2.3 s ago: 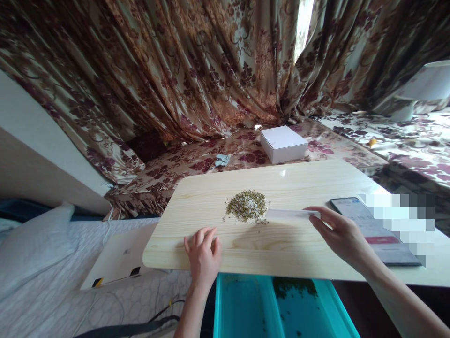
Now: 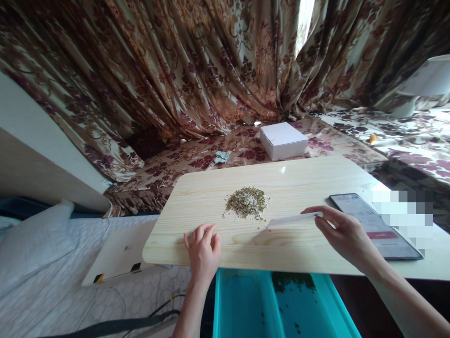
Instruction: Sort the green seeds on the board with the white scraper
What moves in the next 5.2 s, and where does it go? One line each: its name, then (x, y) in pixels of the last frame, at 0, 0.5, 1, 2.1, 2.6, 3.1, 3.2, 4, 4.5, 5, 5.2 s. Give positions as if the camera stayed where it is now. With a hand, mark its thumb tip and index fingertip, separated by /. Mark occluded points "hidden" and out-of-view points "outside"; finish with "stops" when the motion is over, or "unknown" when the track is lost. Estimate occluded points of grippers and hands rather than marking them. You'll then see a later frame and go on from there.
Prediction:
white scraper card: (294, 222) (291, 223) (294, 219) (292, 224) (303, 239) (320, 249) (307, 237) (280, 218) (284, 225) (300, 236) (296, 236)
right hand: (314, 216)/(305, 215) (313, 217)/(302, 216) (317, 216)/(307, 214) (313, 218)/(303, 217) (323, 231)/(313, 231) (337, 236)/(329, 238) (331, 233)/(319, 230) (300, 216)/(293, 215) (304, 216)/(294, 219) (319, 219)/(308, 225) (316, 221)/(303, 226)

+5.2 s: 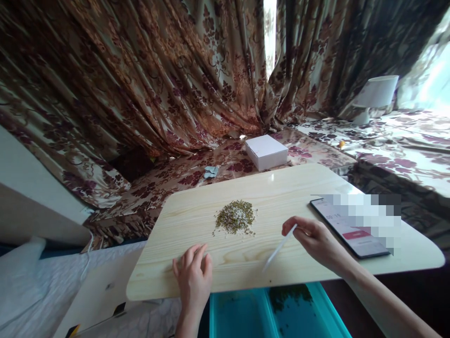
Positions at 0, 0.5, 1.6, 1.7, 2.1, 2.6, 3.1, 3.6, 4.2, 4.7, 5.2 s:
white scraper card: (280, 247) (289, 263) (268, 230) (270, 233) (278, 233) (276, 234) (266, 232) (265, 232) (257, 233) (269, 244) (290, 264)
right hand: (295, 229)/(285, 236) (299, 237)/(294, 246) (283, 227)/(280, 227) (284, 229)/(282, 229) (294, 234)/(290, 231) (292, 233)/(290, 231) (281, 229)/(279, 230) (278, 225)/(277, 226) (271, 222)/(268, 225) (279, 224)/(276, 229) (297, 238)/(295, 244)

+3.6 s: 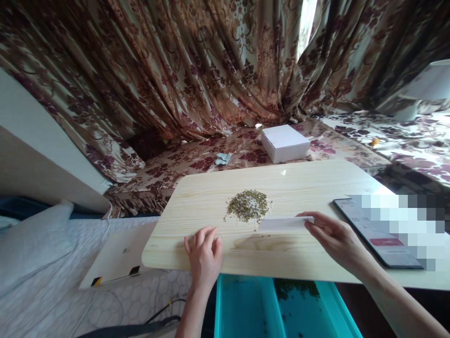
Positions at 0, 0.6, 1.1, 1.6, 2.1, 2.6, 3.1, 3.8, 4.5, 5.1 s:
white scraper card: (284, 225) (274, 225) (286, 238) (310, 262) (291, 223) (286, 224) (281, 220) (283, 229) (280, 232) (295, 245)
right hand: (302, 221)/(298, 221) (292, 216)/(287, 219) (301, 220)/(296, 224) (323, 236)/(318, 243) (310, 224)/(307, 222) (303, 223)/(300, 222) (300, 218)/(295, 217) (300, 225)/(297, 225) (296, 226)/(293, 225) (308, 223)/(303, 228)

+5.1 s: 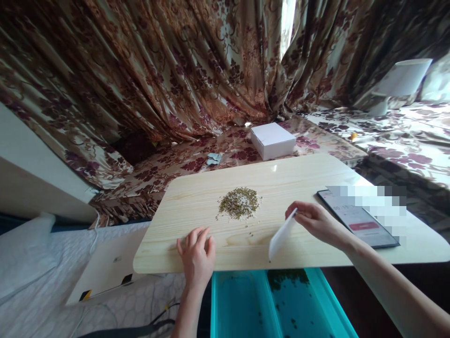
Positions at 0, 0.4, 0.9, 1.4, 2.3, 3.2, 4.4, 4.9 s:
white scraper card: (282, 236) (273, 219) (263, 220) (287, 246) (281, 221) (270, 230) (272, 239) (262, 231)
right hand: (293, 214)/(289, 220) (291, 210)/(286, 210) (278, 210)/(275, 212) (300, 220)/(294, 228) (300, 227)/(296, 222) (286, 237)/(280, 233) (288, 250)/(284, 244) (278, 237)/(274, 235)

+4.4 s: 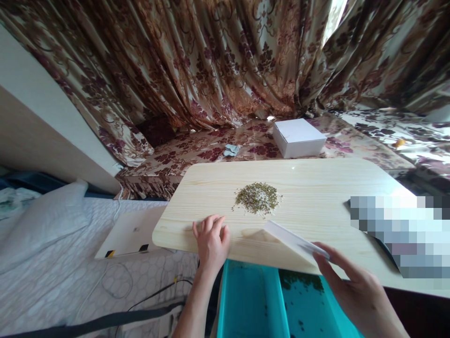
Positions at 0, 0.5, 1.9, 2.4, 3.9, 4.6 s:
white scraper card: (294, 240) (284, 231) (331, 230) (331, 230) (297, 209) (297, 216)
right hand: (314, 256)/(308, 248) (304, 240)/(297, 238) (390, 252)/(369, 222) (357, 245)/(344, 229) (311, 210)/(307, 209) (312, 216)/(306, 214)

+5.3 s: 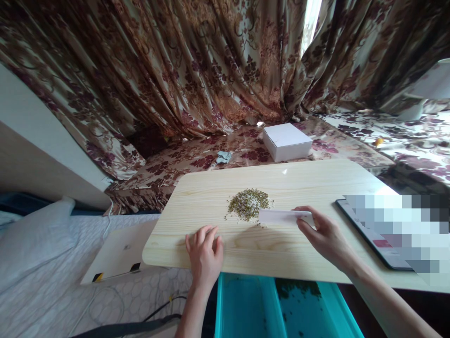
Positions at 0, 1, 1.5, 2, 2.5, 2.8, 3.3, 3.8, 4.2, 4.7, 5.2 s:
white scraper card: (284, 219) (290, 218) (288, 218) (288, 221) (281, 218) (283, 220) (279, 217) (283, 219) (276, 218) (279, 222) (268, 227)
right hand: (297, 218)/(293, 215) (304, 219)/(299, 215) (299, 218)/(296, 216) (300, 220)/(298, 217) (292, 216)/(288, 212) (294, 218)/(290, 214) (292, 216)/(286, 211) (298, 220)/(291, 211) (292, 216)/(286, 212) (293, 216)/(287, 215) (284, 218)/(278, 216)

